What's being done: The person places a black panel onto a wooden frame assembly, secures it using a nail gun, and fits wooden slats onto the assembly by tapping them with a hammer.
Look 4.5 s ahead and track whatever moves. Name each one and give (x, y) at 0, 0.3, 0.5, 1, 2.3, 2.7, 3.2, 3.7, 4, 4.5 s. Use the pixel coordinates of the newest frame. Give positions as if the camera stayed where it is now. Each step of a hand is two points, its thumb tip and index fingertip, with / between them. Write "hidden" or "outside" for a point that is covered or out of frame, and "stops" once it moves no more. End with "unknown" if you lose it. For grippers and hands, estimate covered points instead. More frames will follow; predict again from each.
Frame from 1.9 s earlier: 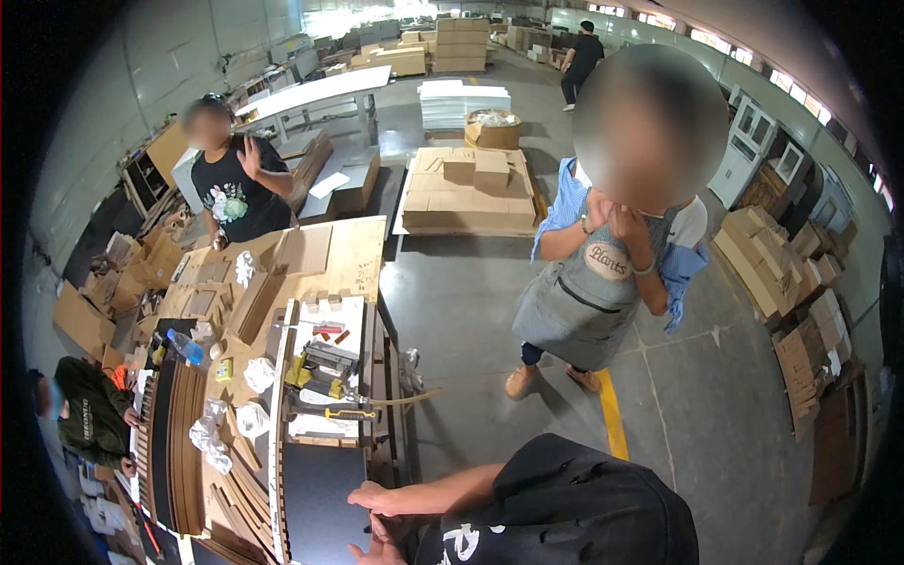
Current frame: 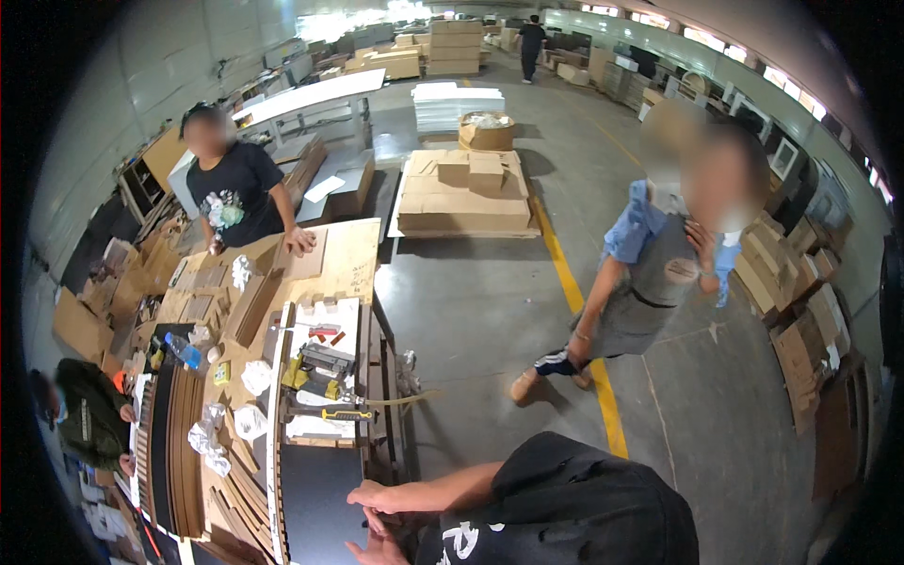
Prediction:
left hand: (344, 528)/(364, 507) (359, 550)/(375, 533) outside outside (356, 441)/(364, 440) (356, 430)/(364, 428) (346, 462)/(354, 459) (325, 555)/(325, 559) (317, 544)/(315, 548) (306, 540)/(314, 539)
right hand: (349, 503)/(356, 507) (378, 456)/(372, 461) (373, 441)/(380, 443) (355, 459)/(355, 449) (349, 457)/(349, 449) (345, 457)/(344, 449) (351, 458)/(350, 454) (346, 448)/(343, 436) (313, 443)/(302, 425) (310, 421)/(301, 433)

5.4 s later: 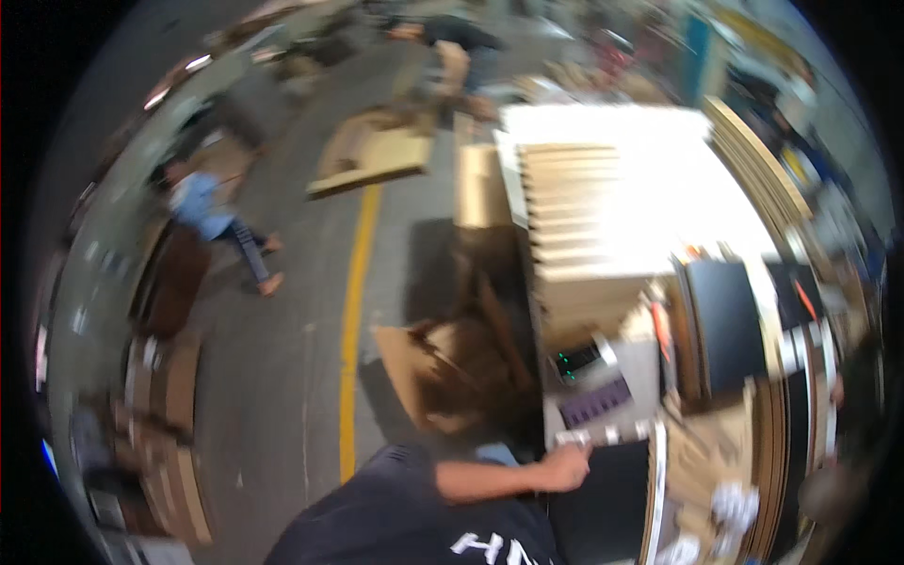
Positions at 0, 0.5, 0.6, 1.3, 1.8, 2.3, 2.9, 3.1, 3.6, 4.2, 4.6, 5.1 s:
left hand: (583, 469)/(583, 456) (589, 459)/(590, 428) (589, 459)/(590, 431) (600, 479)/(617, 448) (629, 496)/(654, 473) (631, 498)/(653, 481) (648, 494)/(657, 474) (652, 500)/(662, 480) (567, 427)/(576, 414) (561, 426)/(573, 386) (562, 424)/(578, 401) (564, 428)/(577, 409)
right hand: (588, 534)/(589, 532) outside outside outside (634, 505)/(656, 511) (638, 512)/(651, 517) (645, 532)/(654, 533) (647, 522)/(658, 525) (658, 514)/(664, 516) (664, 523)/(673, 526) stops

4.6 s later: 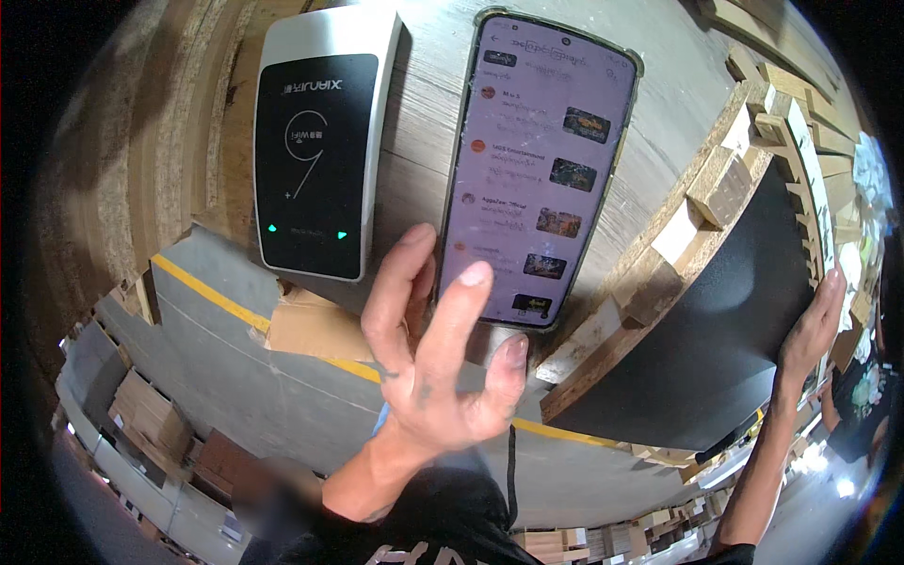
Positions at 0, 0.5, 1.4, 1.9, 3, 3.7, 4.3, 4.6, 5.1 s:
left hand: (511, 343)/(475, 261) (527, 347)/(500, 270) (534, 357)/(532, 285) (546, 389)/(438, 260) (569, 222)/(491, 15) (634, 308)/outside (536, 235)/(501, 73) (532, 284)/(514, 125) (535, 275)/(537, 125)
right hand: (832, 276)/(829, 253) (833, 277)/(831, 253) (832, 285)/(828, 265) (822, 276)/(819, 254) (820, 278)/(815, 254) (819, 274)/(815, 251) (816, 268)/(813, 248) (811, 264)/(813, 246) (804, 260)/(810, 244)

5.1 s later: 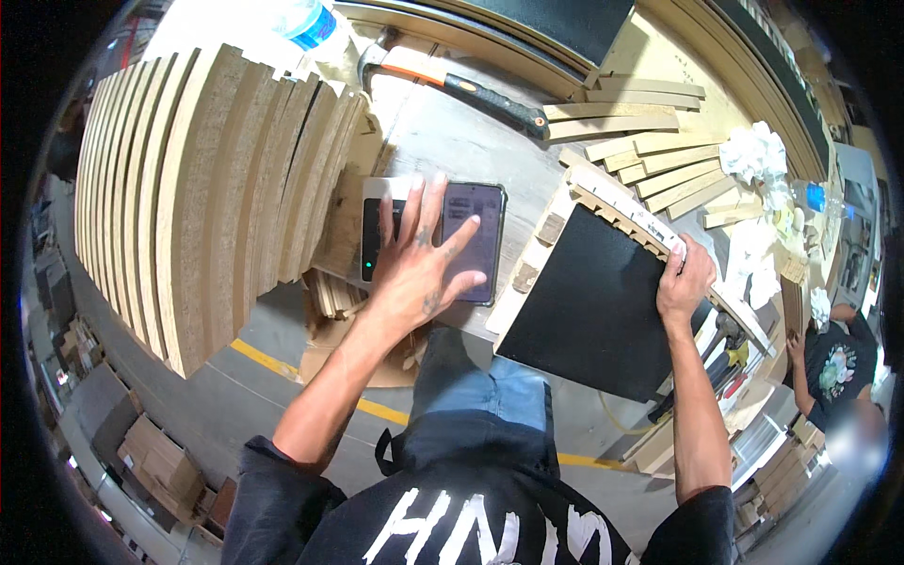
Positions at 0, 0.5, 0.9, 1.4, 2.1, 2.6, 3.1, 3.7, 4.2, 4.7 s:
black rectangular panel: (593, 307) (593, 307) (604, 304) (612, 306) stops
left hand: (479, 279)/(473, 220) (520, 336)/(505, 295) (520, 323)/(480, 285) (661, 260)/(666, 216) (661, 264)/(655, 223) (456, 289)/(463, 307) (446, 280)/(455, 299) (481, 239)/(472, 191) (481, 251)/(481, 207) (481, 241)/(483, 194)
right hand: (676, 249)/(685, 237) (681, 261)/(705, 246) (639, 376)/(660, 366) (601, 356)/(642, 328) (555, 375)/(579, 327) (556, 373)/(587, 322) (559, 363)/(588, 320) (555, 373)/(586, 319) stops

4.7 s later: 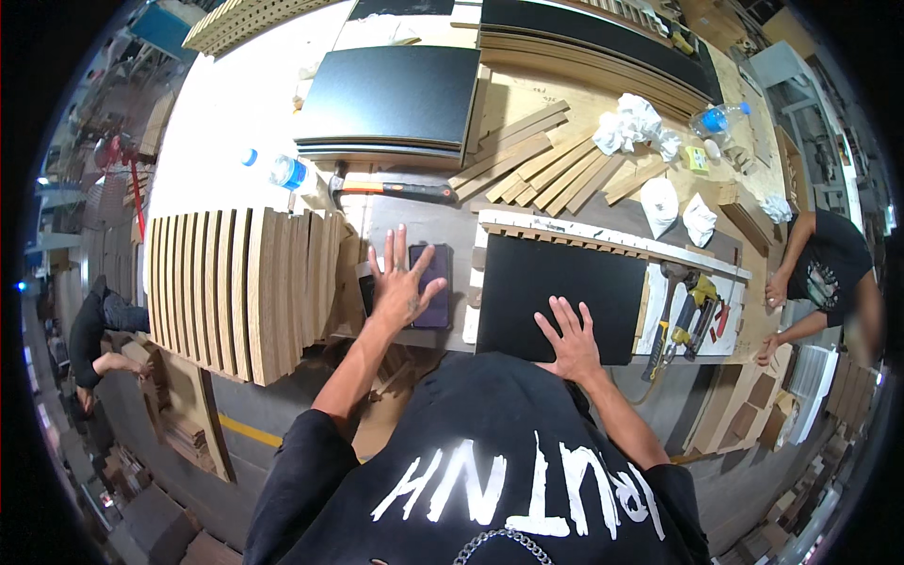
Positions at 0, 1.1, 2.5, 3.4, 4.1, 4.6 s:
left hand: (441, 285)/(432, 253) (438, 349)/(425, 318) (443, 282)/(431, 247) (450, 263)/(412, 232) (434, 348)/(403, 318) (453, 345)/(430, 312)

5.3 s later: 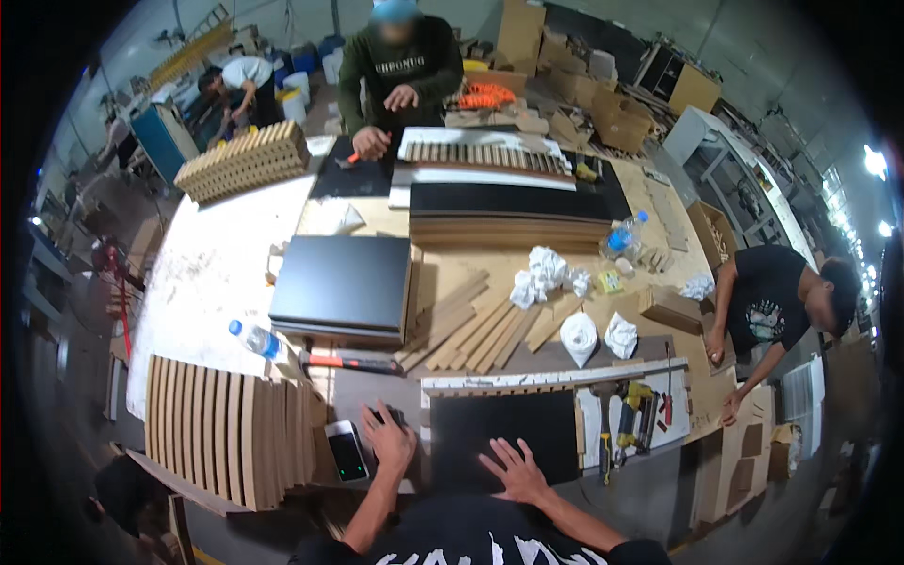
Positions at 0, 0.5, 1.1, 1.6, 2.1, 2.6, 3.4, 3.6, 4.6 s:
yellow pneumatic nail gun: (636, 412) (636, 412) (636, 412) (636, 412) (636, 412) (635, 407) (704, 489) (703, 510) (609, 437)
left hand: (403, 428)/(376, 402) (402, 425)/(373, 393) (436, 436)/(414, 416) (506, 405)/(497, 378) (504, 402)/(496, 377) (472, 429)/(471, 417) (643, 503)/(651, 462) (619, 529)/(635, 495) (533, 399)/(520, 374)
right hand: (489, 496)/(483, 456) (489, 485)/(497, 454) (554, 444)/(568, 426) (524, 436)/(542, 410) (524, 436)/(542, 412) (611, 413)/(642, 399) (723, 498)/(693, 505) (722, 518)/(696, 525) (599, 450)/(611, 416)

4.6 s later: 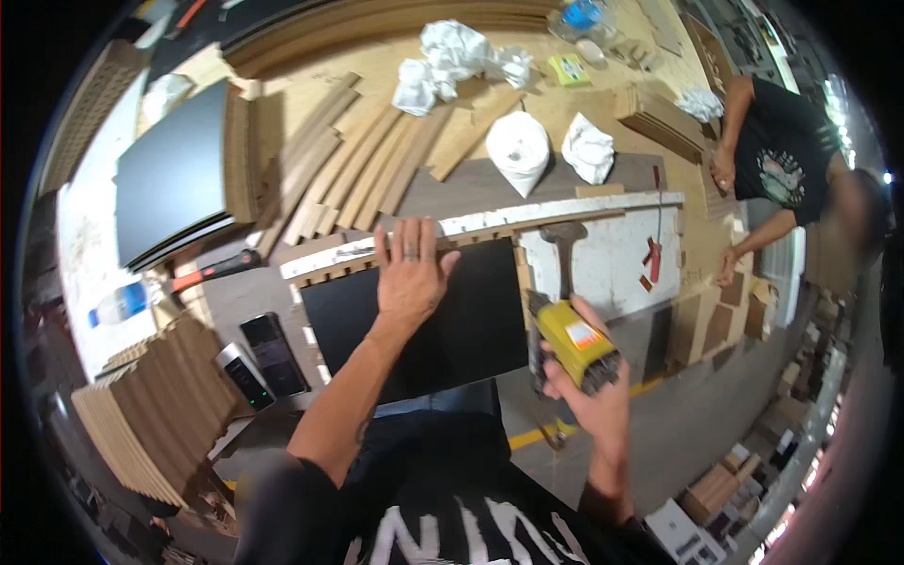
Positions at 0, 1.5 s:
yellow pneumatic nail gun: (569, 346) (543, 274)
right hand: (552, 365)/(575, 303) (530, 301)/(538, 255)

